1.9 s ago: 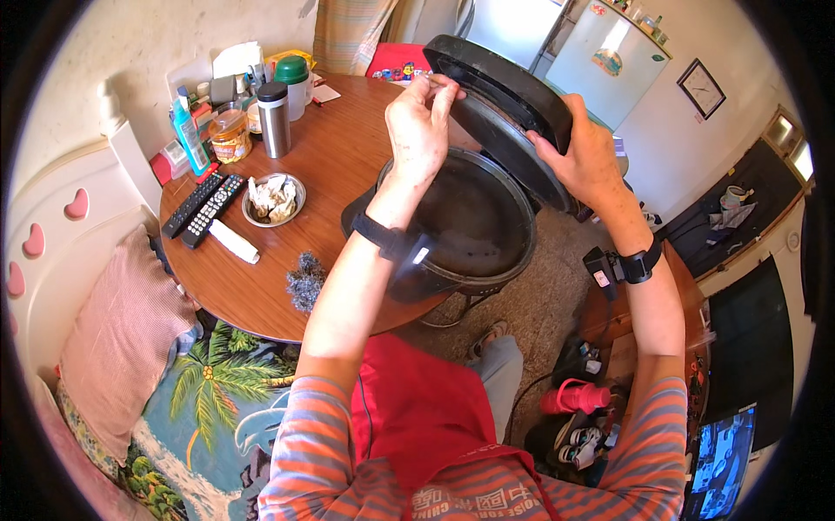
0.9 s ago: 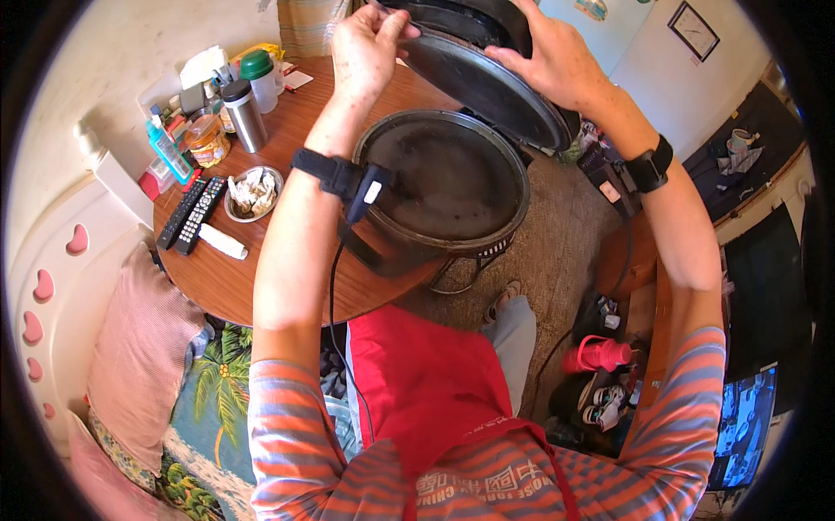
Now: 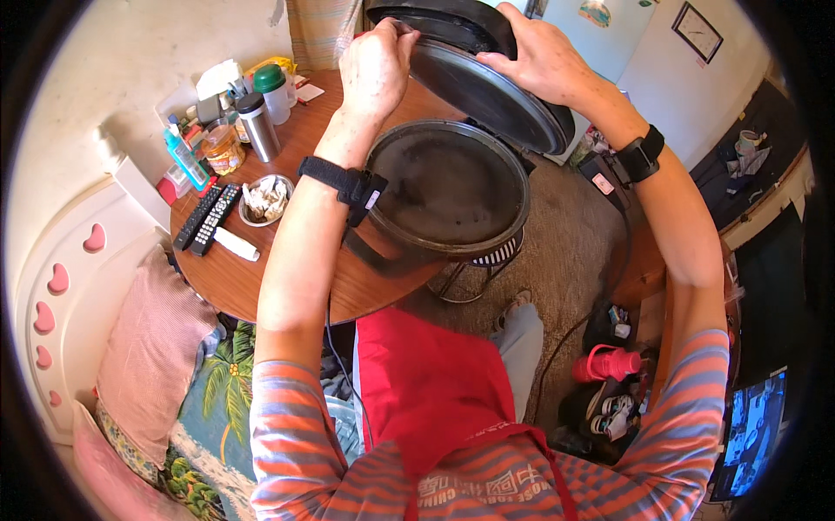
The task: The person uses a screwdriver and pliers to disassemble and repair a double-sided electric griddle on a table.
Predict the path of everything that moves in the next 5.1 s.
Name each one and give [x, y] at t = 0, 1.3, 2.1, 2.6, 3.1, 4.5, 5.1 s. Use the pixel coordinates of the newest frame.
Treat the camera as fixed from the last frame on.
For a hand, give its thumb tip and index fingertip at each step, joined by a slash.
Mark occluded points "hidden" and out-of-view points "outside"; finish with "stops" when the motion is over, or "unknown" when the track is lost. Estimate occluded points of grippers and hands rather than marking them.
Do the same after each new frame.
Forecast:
black electric griddle's hinged lid: [483, 76] [511, 18] [517, 22] [525, 25] [530, 31] [543, 36] [539, 31]
thin metal screwdriver tool: [398, 27] [433, 13] [450, 11] [509, 9] [487, 24] [514, 0] [483, 2]
left hand: [414, 32]/[409, 31] [464, 15]/[448, 16] [461, 9]/[446, 18] [511, 9]/[502, 0] [488, 19]/[495, 22] [517, 3]/outside [483, 1]/[483, 4]
right hand: [492, 55]/[505, 16] [537, 33]/[551, 9] [541, 36]/[551, 23] [547, 34]/[560, 25] [560, 43]/[568, 33] [575, 33]/[575, 26] [574, 30]/[574, 25]

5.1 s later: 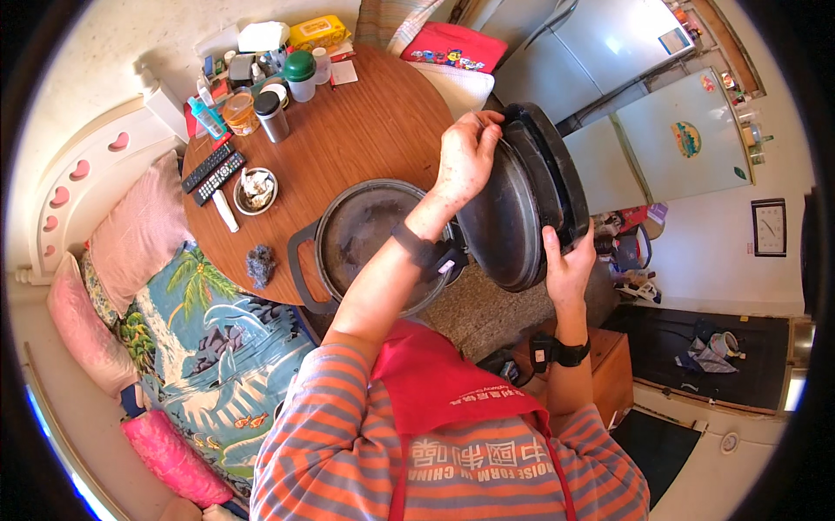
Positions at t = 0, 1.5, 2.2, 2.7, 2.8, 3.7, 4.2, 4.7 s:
black electric griddle's hinged lid: [521, 198] [517, 206] [513, 198] [513, 195] [512, 193] [519, 180] [527, 193] [522, 188]
thin metal screwdriver tool: [497, 130] [501, 123] [480, 101] [490, 99] [486, 98] [472, 85] [471, 95] [470, 88]
left hand: [497, 131]/[496, 132] [497, 122]/[500, 115] [482, 105]/[482, 113] [498, 101]/[493, 111] [497, 100]/[492, 112] [476, 93]/[469, 90] [474, 80]/[466, 94] [472, 107]/[472, 96]
right hand: [548, 226]/[570, 208] [543, 244]/[562, 228] [551, 238]/[569, 217] [559, 233]/[575, 212] [559, 230]/[576, 209] [540, 213]/[565, 198] [554, 221]/[575, 187] [552, 228]/[571, 196]

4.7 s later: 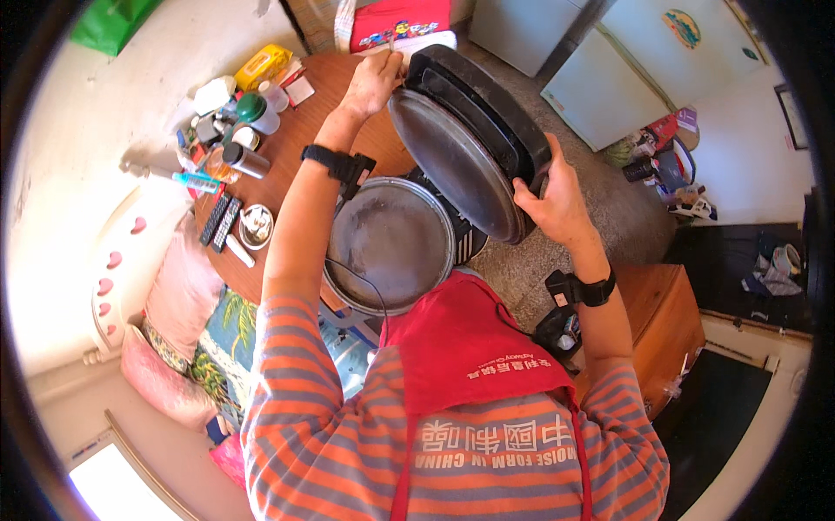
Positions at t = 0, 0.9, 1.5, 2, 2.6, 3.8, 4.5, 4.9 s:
black electric griddle's hinged lid: [467, 143] [480, 149] [428, 114] [431, 114] [428, 121] [410, 127] [427, 110] [429, 116]
thin metal screwdriver tool: [393, 57] [420, 55] [354, 52] [358, 48] [341, 39] hidden [344, 36] [354, 37]
left hand: [404, 75]/[399, 64] [423, 49]/[427, 68] [354, 46]/[369, 58] [363, 42]/[373, 58] [347, 39]/[353, 50] [322, 39]/[325, 41] [352, 34]/[356, 49] [358, 35]/[361, 54]
right hand: [518, 177]/[532, 132] [526, 179]/[548, 149] [481, 134]/[492, 104] [475, 149]/[493, 120] [490, 215]/[498, 203] [474, 218]/[489, 211] [461, 189]/[480, 159] [465, 184]/[489, 156]

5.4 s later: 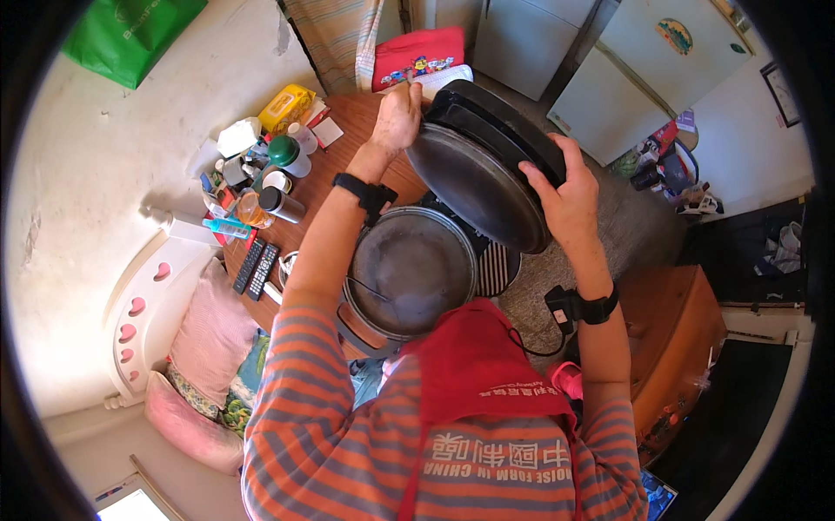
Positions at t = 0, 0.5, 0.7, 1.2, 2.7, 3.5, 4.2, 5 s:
black electric griddle's hinged lid: [485, 167] [492, 174] [491, 178] [497, 175] [496, 173] [501, 185] [513, 186] [517, 171]
thin metal screwdriver tool: [410, 85] [423, 85] [428, 89] [440, 95] [446, 108] [492, 131] [525, 149] [579, 211]
left hand: [419, 82]/[417, 97] [434, 76]/[438, 89] [433, 80]/[444, 88] [452, 116]/[450, 102] [512, 76]/[514, 88] [525, 103]/[531, 108] [548, 117]/[535, 99] [533, 92]/[525, 87]
right hand: [526, 164]/[550, 136] [426, 74]/[447, 64] [399, 81]/[424, 73] [417, 76]/[438, 78] [470, 117]/[472, 119] [513, 147]/[512, 141] [549, 169]/[537, 154] [593, 243]/[590, 223]

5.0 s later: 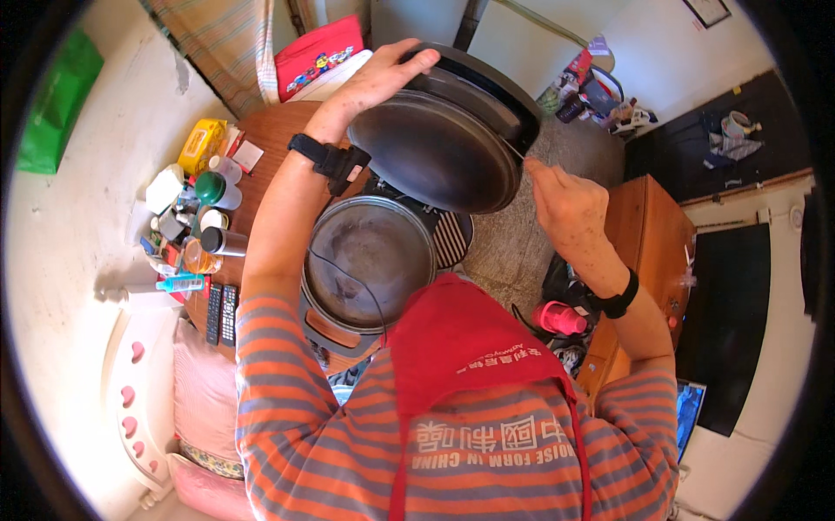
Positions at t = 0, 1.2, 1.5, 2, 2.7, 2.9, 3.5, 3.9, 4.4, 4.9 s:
black electric griddle's hinged lid: [444, 134] [436, 131] [451, 134] [443, 132] [420, 133] [421, 135] [432, 134] [413, 138] [400, 140] [407, 139]
thin metal screwdriver tool: [517, 152] [504, 175] [503, 176] [496, 168] [479, 164] [481, 162] [473, 165] [463, 168] [461, 176] [456, 166]
left hand: [439, 52]/[429, 51] [383, 44]/[382, 44] [416, 80]/[397, 58] [420, 74]/[401, 66] [395, 88]/[380, 70] [396, 88]/[380, 66] [391, 93]/[377, 46] [395, 161]/[407, 132] [397, 173]/[407, 144] [403, 168]/[408, 137]
right hand: [541, 179]/[531, 160] [509, 211]/[508, 184] [510, 209]/[509, 182] [500, 199]/[505, 173] [482, 170]/[488, 171] [483, 166]/[487, 166] [475, 166]/[482, 172] [466, 169]/[474, 174] [466, 177]/[473, 181] [462, 175]/[468, 180]

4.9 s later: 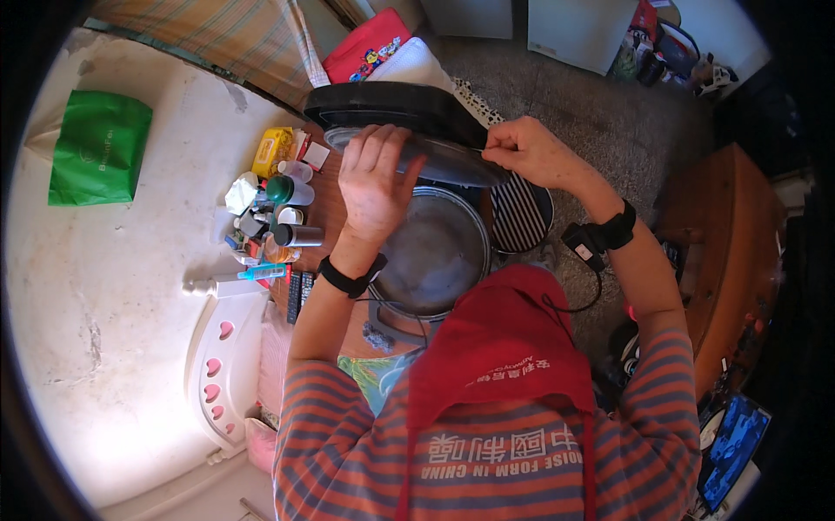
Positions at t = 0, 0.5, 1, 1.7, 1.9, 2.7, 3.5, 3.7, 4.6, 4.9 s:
black electric griddle's hinged lid: [411, 134] [417, 136] [421, 131] [438, 122] [431, 128] [437, 126] [465, 140] [458, 128] [410, 221] [407, 254]
thin metal screwdriver tool: [481, 151] hidden hidden [507, 138] [502, 142] [499, 187] [513, 178] [514, 175] hidden hidden
left hand: [420, 161]/[412, 132] [410, 112]/[386, 81] [419, 101]/[392, 75] [444, 82]/[415, 60] [427, 84]/[401, 64] [413, 91]/[387, 69] [395, 101]/[367, 77] [398, 92]/[373, 70] [393, 284]/[357, 247] [392, 347]/[379, 332]
right hand: [488, 160]/[498, 165] [480, 155]/[492, 155] [490, 161]/[496, 157] [519, 142]/[520, 140] [516, 146]/[514, 145] [514, 201]/[514, 200] [525, 186]/[532, 190] [524, 185]/[533, 189] [470, 265]/[466, 257] [520, 283]/[508, 268]

